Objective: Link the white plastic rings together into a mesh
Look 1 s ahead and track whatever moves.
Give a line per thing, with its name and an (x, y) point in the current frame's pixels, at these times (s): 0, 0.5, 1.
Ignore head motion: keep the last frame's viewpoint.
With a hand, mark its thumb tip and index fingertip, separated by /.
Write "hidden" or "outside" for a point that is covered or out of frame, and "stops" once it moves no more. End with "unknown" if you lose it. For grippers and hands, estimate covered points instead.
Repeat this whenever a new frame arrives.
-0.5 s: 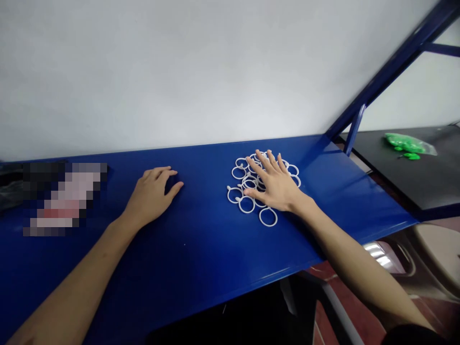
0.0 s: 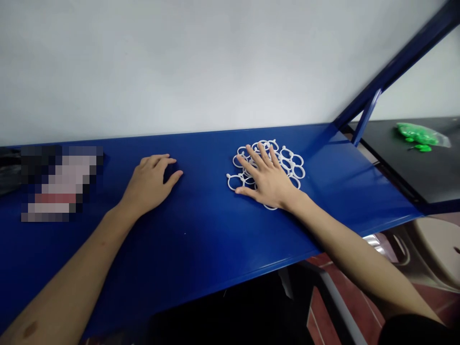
right hand: (234, 193)/(236, 156) (232, 192)/(233, 176) (253, 179)/(250, 173)

